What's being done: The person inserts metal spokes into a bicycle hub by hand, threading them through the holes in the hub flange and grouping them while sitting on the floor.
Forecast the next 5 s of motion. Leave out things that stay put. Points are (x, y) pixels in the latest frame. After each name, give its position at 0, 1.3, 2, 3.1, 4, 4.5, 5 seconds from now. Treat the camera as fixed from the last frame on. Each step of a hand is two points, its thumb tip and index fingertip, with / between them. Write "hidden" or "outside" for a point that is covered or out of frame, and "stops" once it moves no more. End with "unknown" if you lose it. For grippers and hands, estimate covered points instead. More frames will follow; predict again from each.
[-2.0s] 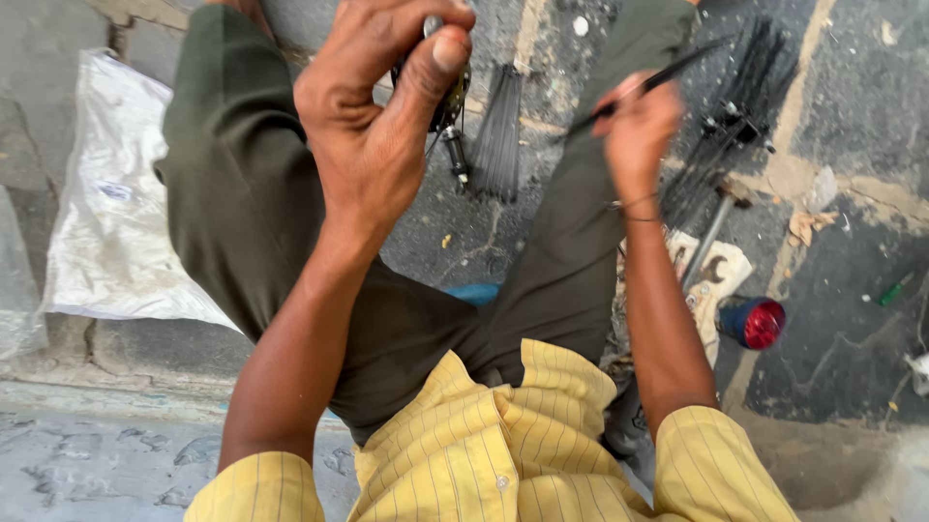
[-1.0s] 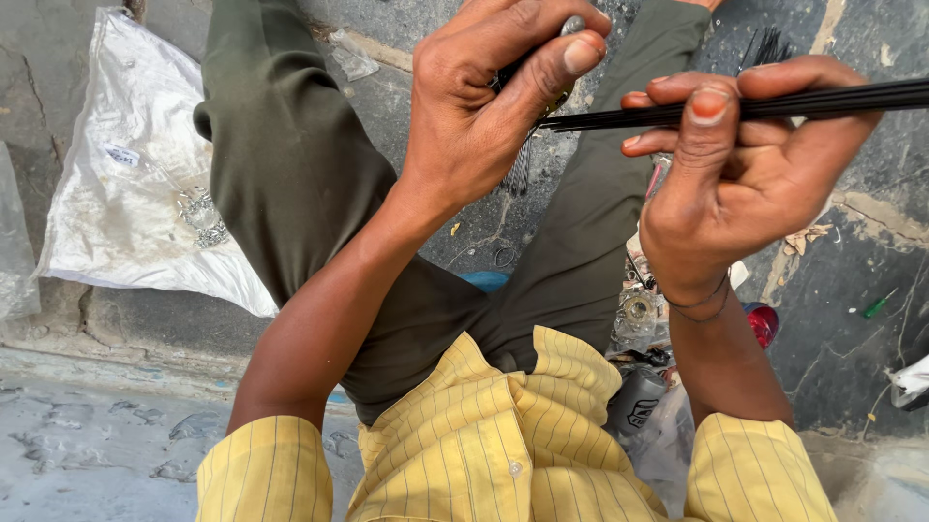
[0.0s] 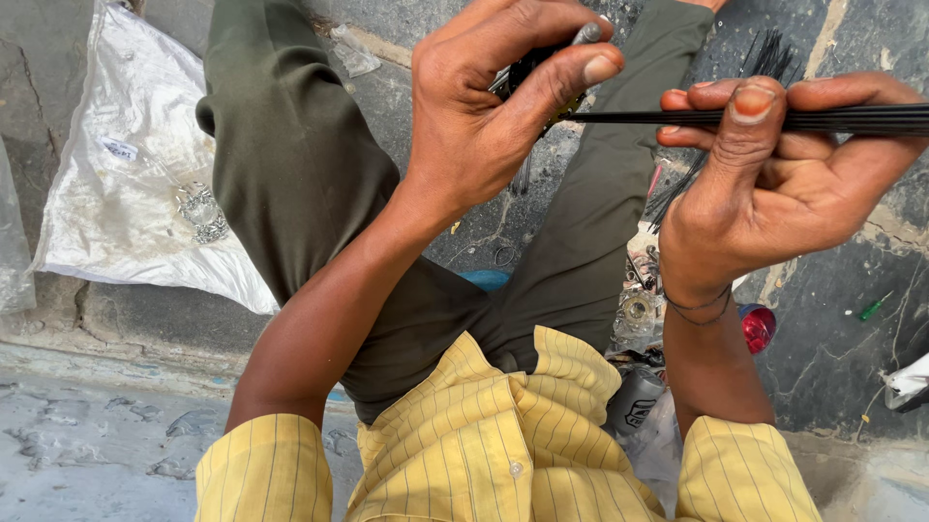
black bicycle hub with axle: (543, 78) (548, 82) (546, 74) (554, 65) (618, 17) (633, 75) (600, 85)
bunch of black spokes: (762, 119) (763, 112) (773, 100) (643, 81) (624, 107) (616, 118) (583, 138)
left hand: (603, 63)/(594, 35) (597, 46)/(596, 38) (574, 35)/(586, 20) (590, 26)/(596, 23) (637, 7)/outside (666, 41)/(651, 34) (638, 53)/(636, 24)
right hand: (761, 84)/(801, 101) (731, 81)/(777, 94) (785, 68)/(810, 68) (646, 100)/(656, 97) (599, 90)/(614, 69) (590, 107)/(645, 62) (540, 132)/(596, 68)

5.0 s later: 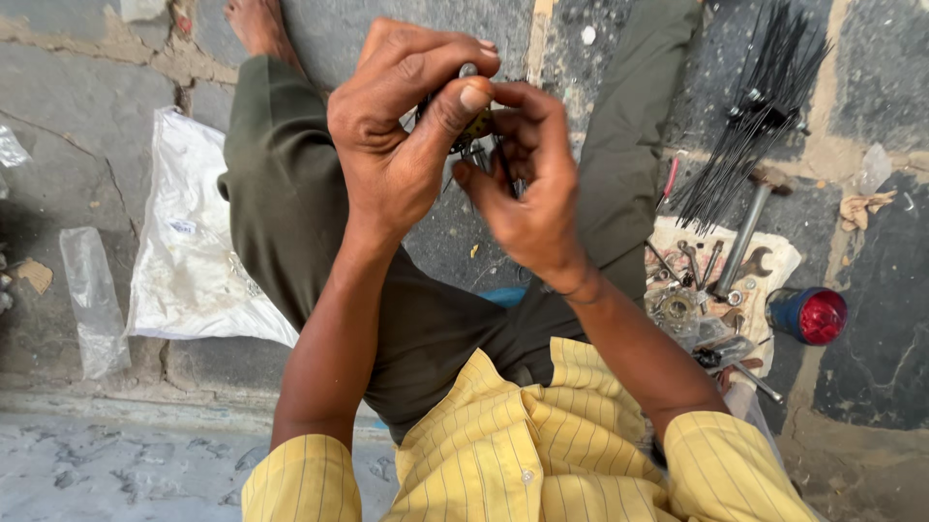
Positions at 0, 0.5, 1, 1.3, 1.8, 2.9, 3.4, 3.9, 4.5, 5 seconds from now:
black bicycle hub with axle: (464, 125) (429, 139) (428, 132) (483, 148) (504, 134) (527, 87) (503, 92) (502, 96) outside (427, 3)
bunch of black spokes: (502, 162) (553, 167) (587, 143) (596, 94) (462, 72) outside (500, 14) (491, 35) outside outside
small slim black hub: hidden (478, 178) (478, 178) (478, 178) (478, 178) (478, 178) (478, 178) (478, 178) (482, 155) (438, 173)
left hand: (486, 93)/(485, 65) (418, 83)/(431, 51) (398, 70)/(429, 51) (417, 44)/(430, 0) outside outside outside outside/(497, 22) outside outside
right hand: (462, 164)/(497, 99) (565, 190)/(583, 169) (686, 215)/(690, 150) (697, 71)/(723, 3) (625, 141)/(628, 25) (617, 167)/(652, 143) (529, 204)/(543, 182) (622, 30)/(622, 40) (492, 167)/(524, 146) (499, 155)/(515, 144)

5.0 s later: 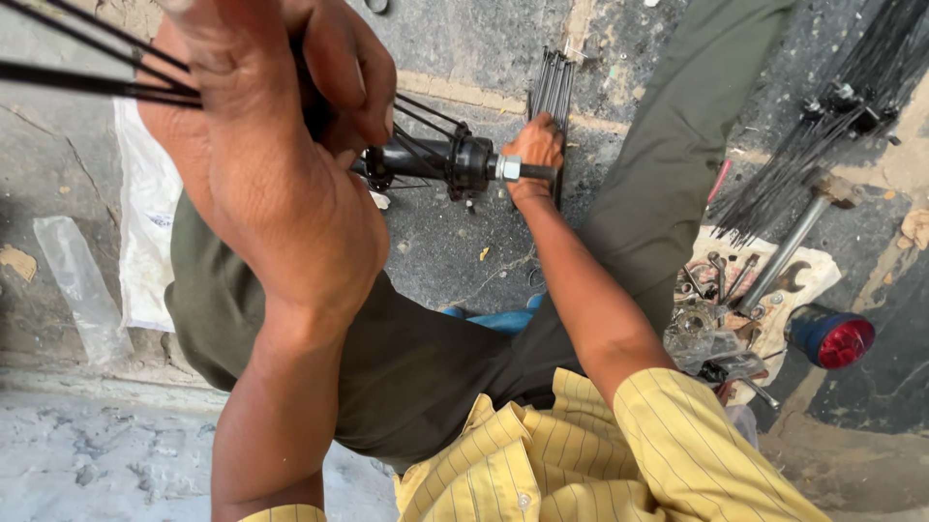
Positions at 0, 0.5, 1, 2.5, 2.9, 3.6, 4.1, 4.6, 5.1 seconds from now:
black bicycle hub with axle: (425, 160) (410, 192) (419, 209) (505, 212) (584, 320) (583, 308) (582, 311) (580, 317) (550, 307)
bunch of black spokes: (298, 101) (319, 121) (366, 125) (445, 114) (475, 171) (457, 150) (453, 150) (453, 152) (413, 151)
bunch of black spokes: (559, 145) (577, 129) hidden (781, 317) (711, 416) (703, 402) (771, 436) (711, 425) (769, 426)
left hand: (221, 43)/(342, 97) (220, 44)/(318, 119) (216, 45)/(300, 131) (318, 30)/(337, 120) (465, 36)/(473, 196) (386, 55)/(449, 213) (374, 27)/(437, 212) (370, 29)/(434, 217) (313, 30)/(400, 209)
right hand: (523, 136)/(543, 123) (567, 123)/(571, 135) (742, 129)/(715, 125) (808, 325)/(789, 309) (771, 488)/(741, 464) (679, 430)/(710, 412) (671, 368)/(686, 337) (663, 411)/(712, 396) (764, 443)/(785, 424)

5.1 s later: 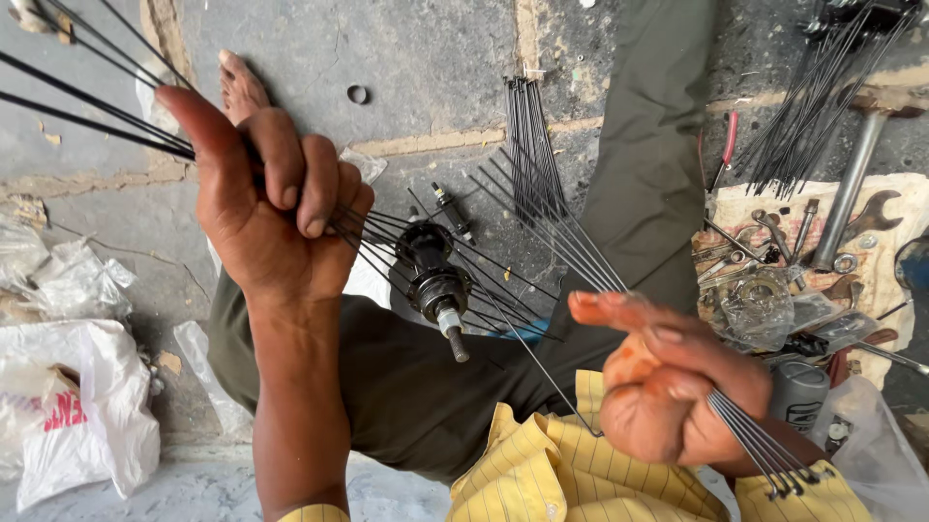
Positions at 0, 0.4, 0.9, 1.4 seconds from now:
bunch of black spokes: (261, 171) (281, 160) (249, 164) (248, 155)
bunch of black spokes: (660, 334) (477, 129) (671, 343) (536, 262)
left hand: (152, 114)/(273, 215) (189, 98)/(290, 203) (160, 106)/(253, 200) (140, 96)/(254, 202)
right hand: (668, 354)/(666, 325) (476, 181)/(464, 141) (670, 361)/(668, 318) (520, 295)/(510, 266)

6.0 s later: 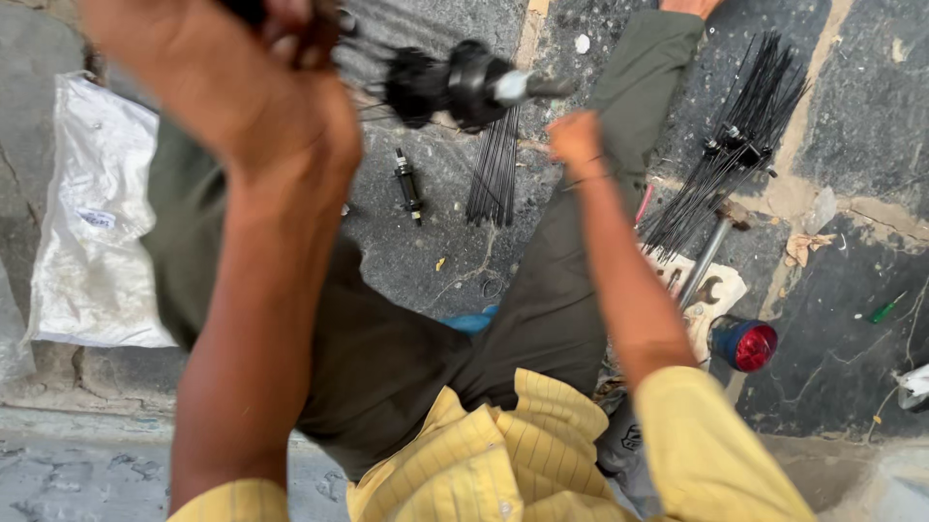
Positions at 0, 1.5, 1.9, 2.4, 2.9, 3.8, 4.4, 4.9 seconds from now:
black bicycle hub with axle: (447, 84) (423, 86) (426, 89) (439, 104) (472, 119) (472, 139) (474, 152) (441, 101)
bunch of black spokes: (341, 36) (293, 18) (295, 15) (322, 13) (370, 3) (381, 20) (372, 26) (324, 12)
few black spokes: hidden (524, 148) (527, 150) (562, 181) (673, 277) (670, 263) hidden hidden
left hand: outside/(219, 23) outside/(273, 8) outside/(285, 2) outside outside outside/(397, 18) outside/(390, 20) outside/(334, 10)
right hand: (546, 109)/(547, 117) (533, 137)/(539, 128) (525, 143)/(537, 133) (630, 117)/(623, 110) (713, 336)/(736, 278) (701, 305)/(702, 256) (616, 205)/(648, 146) (518, 132)/(528, 143)

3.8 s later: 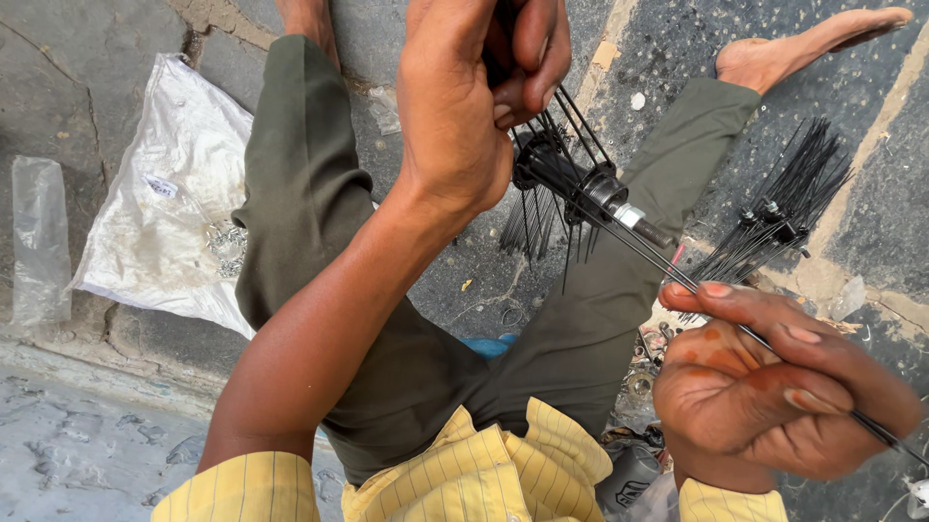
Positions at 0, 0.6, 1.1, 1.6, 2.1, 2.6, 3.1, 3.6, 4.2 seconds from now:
black bicycle hub with axle: (566, 177) (564, 189) (533, 135) (546, 99) (543, 131) (575, 181) (633, 206) (641, 214) (627, 210)
bunch of black spokes: (505, 58) (495, 62) (445, 41) outside (464, 19) (500, 25) (580, 36) (591, 43) (572, 39)
bunch of black spokes: hidden hidden (551, 175) (549, 168) (579, 173) (742, 209) (735, 355) (670, 312) (761, 367)
left hand: outside/(518, 58) outside/(512, 59) outside/(452, 40) outside/(455, 46) outside/(474, 36) outside/(497, 46) outside/(554, 84) outside/(562, 76) outside/(544, 83)
right hand: (762, 368)/(766, 320) (685, 257)/(731, 208) (562, 165)/(570, 177) (544, 180)/(556, 170) (583, 158)/(586, 173) (744, 231)/(749, 215) (751, 397)/(764, 368) (652, 305)/(658, 272) (713, 371)/(743, 339)

